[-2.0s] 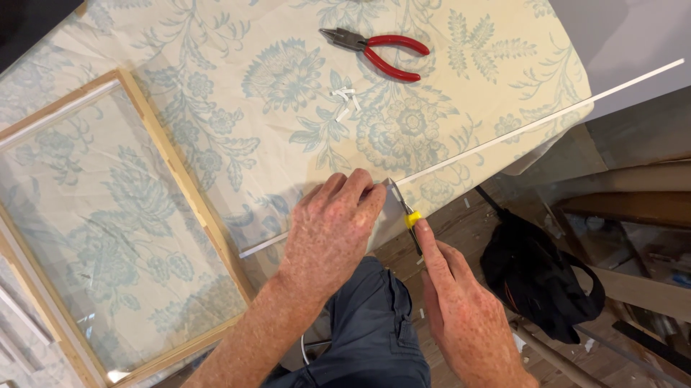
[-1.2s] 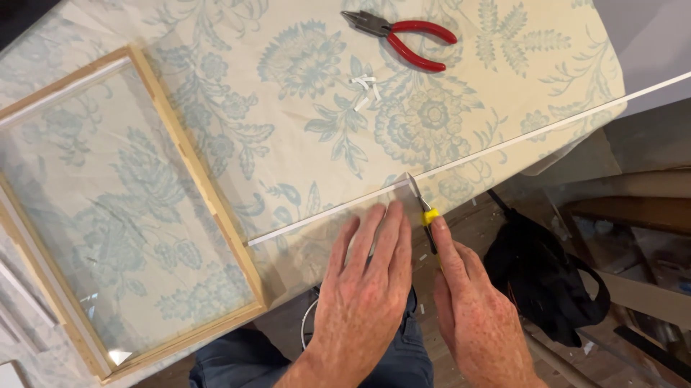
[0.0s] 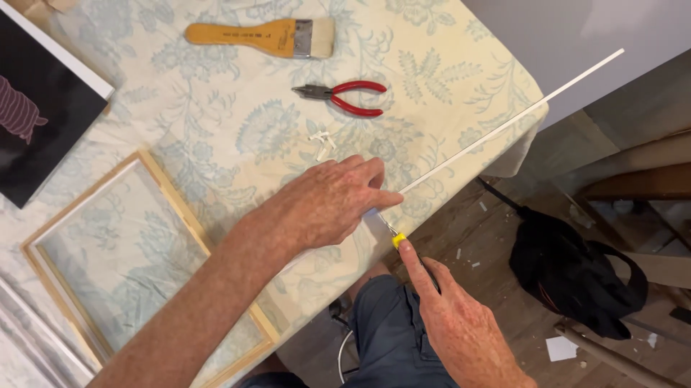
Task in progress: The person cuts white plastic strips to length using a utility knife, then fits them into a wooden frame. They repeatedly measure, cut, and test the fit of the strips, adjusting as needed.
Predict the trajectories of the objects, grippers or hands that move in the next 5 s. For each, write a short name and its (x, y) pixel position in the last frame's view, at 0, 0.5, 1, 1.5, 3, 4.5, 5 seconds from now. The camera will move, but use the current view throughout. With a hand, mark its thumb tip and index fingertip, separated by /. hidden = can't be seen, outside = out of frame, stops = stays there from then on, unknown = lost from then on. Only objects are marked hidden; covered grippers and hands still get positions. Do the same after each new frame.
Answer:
yellow and black utility knife: (403, 245) (402, 247) (399, 246) (397, 244) (415, 152) (369, 205) (304, 264)
long white plastic strip: (505, 125) (504, 127) (501, 128) (501, 127) (498, 110) (457, 127) (442, 151)
short white plastic strip: (292, 255) (303, 257) (301, 255) (299, 253) hidden (336, 272) (316, 317)
left hand: (353, 207)/(392, 202) (347, 209)/(396, 198) (349, 219)/(392, 204) (351, 220)/(391, 203) (348, 224)/(378, 192) (336, 267)/(344, 254) (330, 289)/(333, 282)
right hand: (428, 300)/(404, 246) (428, 302)/(406, 248) (421, 296)/(409, 246) (421, 290)/(408, 244) (420, 176)/(422, 144) (390, 222)/(372, 189) (329, 283)/(320, 243)

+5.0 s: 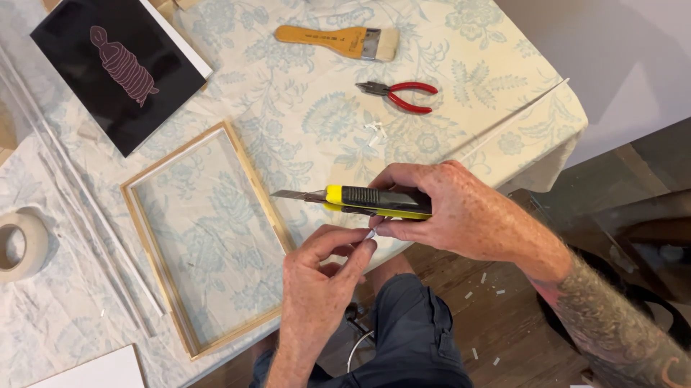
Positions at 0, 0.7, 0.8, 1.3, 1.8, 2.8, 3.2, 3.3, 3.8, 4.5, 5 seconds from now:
yellow and black utility knife: (362, 200) (361, 202) (362, 189) (364, 179) (386, 208) (394, 204) stops
long white plastic strip: (480, 145) (471, 143) (473, 142) (462, 137) stops
short white plastic strip: (368, 236) (362, 247) (359, 257) (340, 356) outside outside outside outside outside outside outside
left hand: (370, 244)/(373, 239) (363, 260)/(369, 246) (359, 271)/(366, 254) (330, 315)/(355, 294) (307, 354)/(326, 327) outside/(287, 367) outside/(282, 374) outside/(279, 383) outside outside (115, 372)/(128, 385)
right hand: (374, 231)/(368, 202) (373, 236)/(365, 211) (371, 227)/(368, 195) (369, 208)/(360, 176) (380, 247)/(366, 213) outside outside outside outside outside (509, 300)/(509, 295)

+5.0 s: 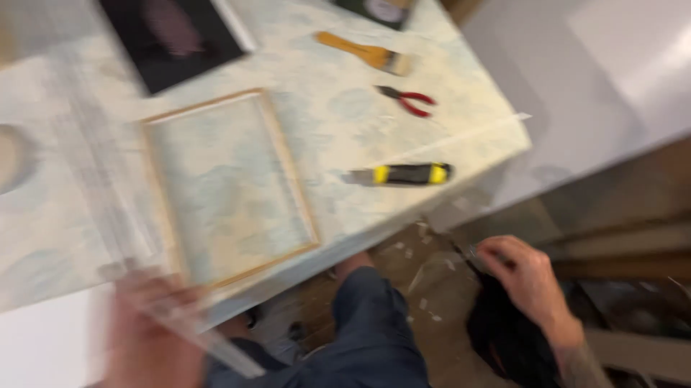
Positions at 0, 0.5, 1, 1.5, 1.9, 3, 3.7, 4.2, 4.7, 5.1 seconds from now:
short white plastic strip: (200, 337) (183, 344) (166, 350) (149, 357) (158, 357) (183, 369) (216, 290) (220, 304) (220, 303) (243, 256)
right hand: (481, 257)/(481, 253) (628, 267)/(624, 259) (526, 267)/(537, 263) (472, 269)/(472, 263) (466, 275)/(468, 253) (356, 98)/(360, 92) (362, 109)/(358, 105) (343, 135)/(340, 128) (364, 86)/(358, 79) (280, 250)/(267, 234)

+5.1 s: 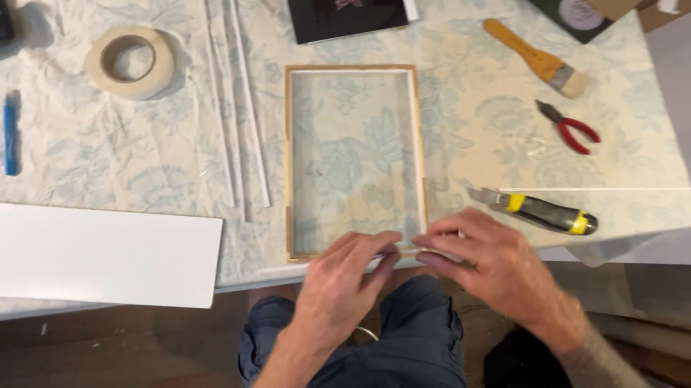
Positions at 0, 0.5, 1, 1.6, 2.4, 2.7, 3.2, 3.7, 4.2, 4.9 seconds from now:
yellow and black utility knife: (540, 211) (540, 211) (540, 211) (540, 211) (540, 211) (540, 211) (540, 211) (540, 211) (529, 210) (534, 294)
short white plastic strip: (383, 254) (371, 245) (365, 246) (365, 249) (361, 248) (370, 246) (376, 247) (385, 228) (454, 256) (486, 234)
left hand: (397, 258)/(399, 237) (374, 242)/(386, 240) (370, 252)/(383, 241) (368, 253)/(386, 249) (370, 249)/(376, 244) (374, 251)/(380, 244) (374, 267)/(382, 254) (392, 241)/(402, 229) (518, 247)/(527, 248) (531, 230)/(548, 227)
right hand: (425, 262)/(415, 241) (440, 241)/(430, 231) (425, 246)/(418, 234) (432, 248)/(422, 238) (423, 247)/(422, 242) (428, 246)/(417, 239) (434, 243)/(430, 233) (447, 229)/(450, 224) (547, 228)/(552, 190) (561, 300)/(551, 272)

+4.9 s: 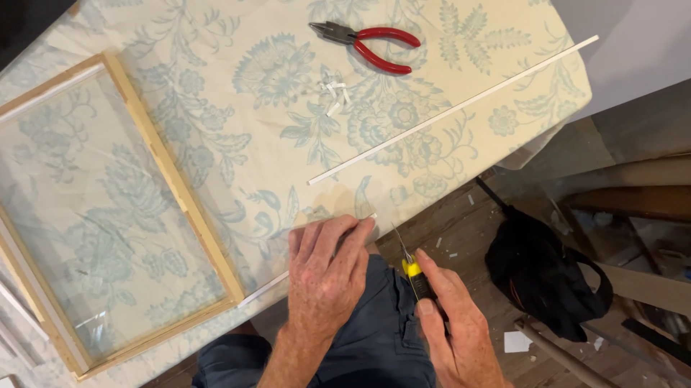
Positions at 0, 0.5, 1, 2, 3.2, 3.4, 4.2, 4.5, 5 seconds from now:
yellow and black utility knife: (416, 278) (402, 276) (410, 277) (428, 277) (414, 265) (413, 264) (447, 266) (385, 165) (251, 119)
short white plastic strip: (285, 277) (285, 271) (281, 267) (285, 263) (285, 270) (285, 270) (284, 281) (324, 347) (307, 378)
left hand: (356, 230)/(371, 221) (371, 232)/(374, 232) (368, 231)/(370, 226) (362, 232)/(368, 222) (368, 238)/(370, 226) (368, 237)/(371, 227) (361, 250)/(371, 236) (349, 327)/(356, 317) (305, 385)/(308, 382)
right hand: (425, 298)/(421, 251) (414, 292)/(403, 249) (421, 295)/(408, 251) (437, 296)/(427, 253) (415, 295)/(412, 247) (415, 294)/(412, 248) (458, 277)/(445, 232) (379, 194)/(365, 145) (238, 153)/(229, 112)

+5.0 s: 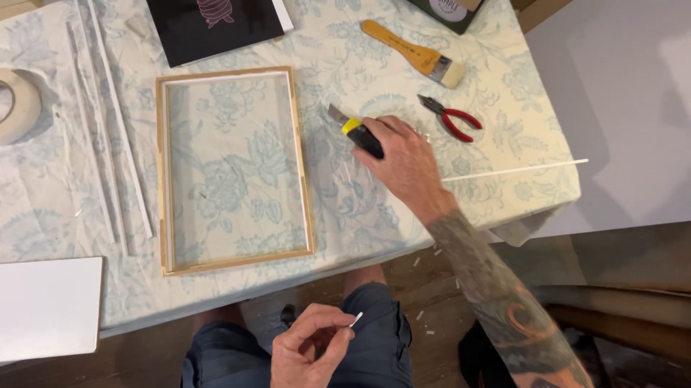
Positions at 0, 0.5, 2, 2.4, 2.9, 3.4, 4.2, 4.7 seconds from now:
yellow and black utility knife: (363, 136) (375, 144) stops
short white plastic strip: (354, 321) (309, 324) (225, 263) (231, 256) (233, 251) (231, 250) (235, 242) (226, 277)
left hand: (350, 327)/(355, 324) (302, 330)/(303, 314) (266, 238)/(271, 236) (264, 251)/(262, 250) (266, 252)/(275, 249) (240, 249)/(250, 246) (228, 268)/(236, 256) (192, 291)/(205, 279)
right hand: (358, 150)/(364, 124) (429, 237)/(429, 233) (312, 243)/(310, 234) (302, 246)/(302, 238) (315, 232)/(308, 226) (298, 244)/(295, 242) (292, 237)/(296, 231) (300, 276)/(296, 269)

